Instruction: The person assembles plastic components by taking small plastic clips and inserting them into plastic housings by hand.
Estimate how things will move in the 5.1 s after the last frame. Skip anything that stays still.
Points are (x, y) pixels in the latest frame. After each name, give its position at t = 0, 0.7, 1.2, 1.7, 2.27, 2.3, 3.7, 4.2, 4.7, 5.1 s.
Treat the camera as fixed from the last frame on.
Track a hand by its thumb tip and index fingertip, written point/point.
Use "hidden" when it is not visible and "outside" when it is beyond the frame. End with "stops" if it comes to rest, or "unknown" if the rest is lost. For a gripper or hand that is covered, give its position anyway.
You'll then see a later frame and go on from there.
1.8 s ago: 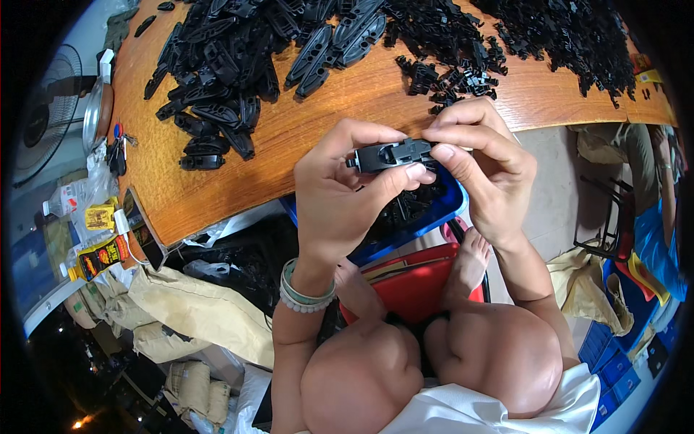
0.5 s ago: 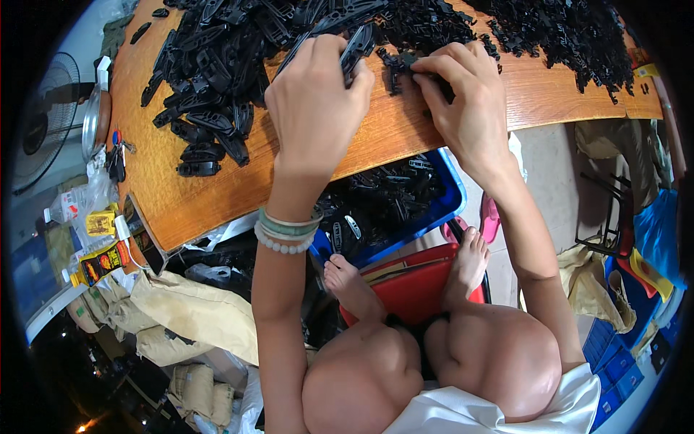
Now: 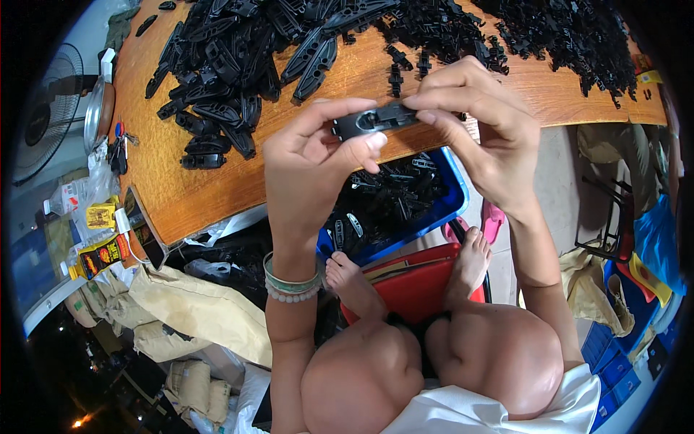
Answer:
black plastic housing: (376, 120) (406, 167) hidden hidden hidden hidden hidden hidden hidden hidden
small black plastic clip: (397, 112) (413, 162) hidden hidden hidden hidden hidden hidden hidden hidden
black plastic housing: (360, 14) (360, 14) (349, 16) (363, 119) (376, 151) (377, 149) hidden hidden hidden hidden
small black plastic clip: hidden hidden hidden (407, 105) (397, 141) (398, 140) hidden hidden hidden hidden
black plastic housing: (304, 55) (304, 55) (304, 55) (304, 55) (304, 55) (304, 55) (369, 121) (378, 154) (376, 152) (397, 167)
small black plastic clip: (396, 79) (396, 79) (396, 79) (396, 79) (396, 79) (396, 79) (400, 108) (388, 137) (398, 143) (409, 160)
left hand: (377, 140)/(364, 104) (395, 170)/(401, 151) (343, 21)/(326, 3) (375, 133)/(359, 109) (403, 165)/(390, 129) (401, 165)/(392, 130) (360, 145)/(346, 112) (406, 162)/(383, 114) (394, 164)/(388, 135) (395, 182)/(395, 160)
right hand: (429, 115)/(414, 100) (442, 173)/(435, 152) (395, 44)/(387, 32) (429, 109)/(419, 87) (425, 142)/(418, 122) (427, 143)/(419, 123) (421, 110)/(410, 89) (417, 137)/(414, 123) (423, 148)/(421, 134) (421, 174)/(422, 143)

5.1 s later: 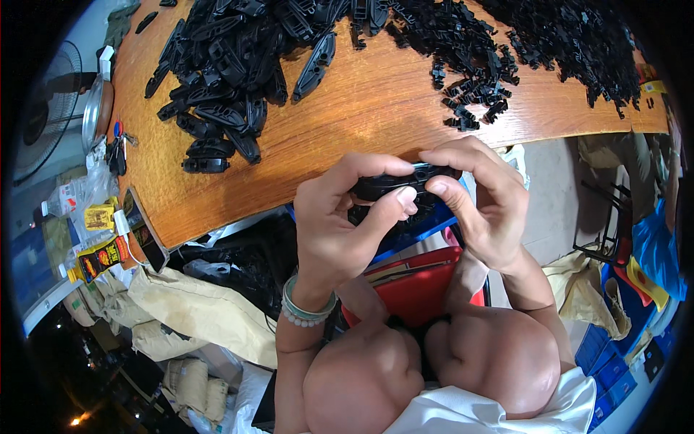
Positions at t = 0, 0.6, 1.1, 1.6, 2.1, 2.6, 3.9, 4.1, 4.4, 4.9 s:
black plastic housing: (314, 67) (324, 72) (394, 142) (394, 159) (396, 167) hidden hidden hidden hidden hidden
small black plastic clip: hidden (444, 106) (441, 123) (414, 161) (407, 157) hidden hidden hidden hidden hidden
black plastic housing: hidden hidden hidden hidden (206, 155) (206, 155) (378, 169) (377, 168) (394, 186) hidden
small black plastic clip: hidden hidden hidden hidden hidden hidden (395, 160) (395, 164) (399, 178) hidden
left hand: (401, 194)/(401, 172) (324, 90)/(318, 71) (388, 161)/(381, 125) (413, 176)/(390, 134) (404, 180)/(391, 154) (200, 173)/(192, 158) (384, 182)/(376, 150) (387, 180)/(383, 153) (392, 196)/(394, 171) (340, 158)/(329, 153)
right hand: (426, 186)/(429, 155) (446, 121)/(447, 105) (463, 124)/(457, 102) (434, 161)/(429, 148) (425, 170)/(423, 143) (417, 205)/(408, 186) (413, 165)/(406, 150) (417, 168)/(412, 151) (423, 189)/(416, 168) (507, 125)/(509, 110)

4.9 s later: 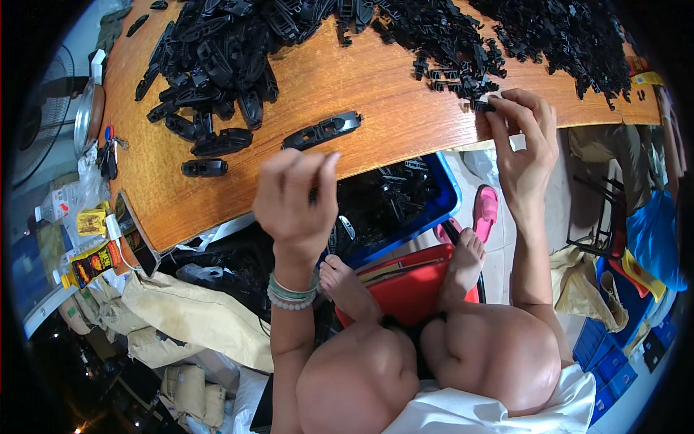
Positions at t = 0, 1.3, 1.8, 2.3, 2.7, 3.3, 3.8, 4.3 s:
black plastic housing: (222, 142) (222, 142) (262, 141) (319, 112) (371, 152) (383, 182) (370, 209) hidden
small black plastic clip: hidden hidden (429, 91) (423, 98) (390, 142) (397, 174) (385, 199) hidden
left hand: (328, 155)/(316, 149) (318, 180)/(314, 171) (248, 150)/(244, 134) (314, 125)/(301, 105) (389, 163)/(383, 132) (390, 200)/(386, 176) (372, 222)/(369, 201) (257, 170)/(241, 156)
right hand: (496, 118)/(498, 103) (419, 203)/(408, 187) (445, 98)/(447, 88) (435, 115)/(440, 102) (420, 149)/(410, 136) (411, 191)/(406, 159) (396, 216)/(386, 187) (439, 153)/(431, 130)

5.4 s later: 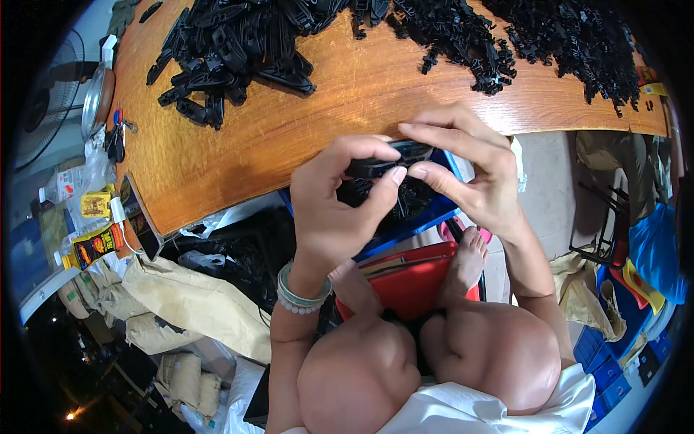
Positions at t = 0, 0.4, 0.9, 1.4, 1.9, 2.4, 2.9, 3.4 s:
black plastic housing: (284, 79) (284, 79) (308, 113) (382, 139) (379, 139) (384, 193) hidden hidden
small black plastic clip: hidden hidden (430, 73) (393, 128) (391, 138) hidden hidden hidden
black plastic housing: hidden hidden hidden hidden hidden (271, 44) (276, 70) (365, 140)
small black plastic clip: hidden hidden hidden hidden hidden hidden (445, 66) (383, 129)
left hand: (388, 168)/(385, 145) (318, 90)/(300, 74) (284, 143)/(278, 120) (372, 153)/(364, 124) (377, 146)/(364, 128) (340, 139)/(319, 112) (287, 82)/(279, 59) (382, 156)/(376, 119)
right hand: (415, 164)/(411, 130) (421, 145)/(412, 125) (439, 72)/(425, 51) (425, 132)/(416, 117) (427, 144)/(419, 127) (427, 176)/(414, 157) (446, 76)/(449, 63) (418, 137)/(406, 120)

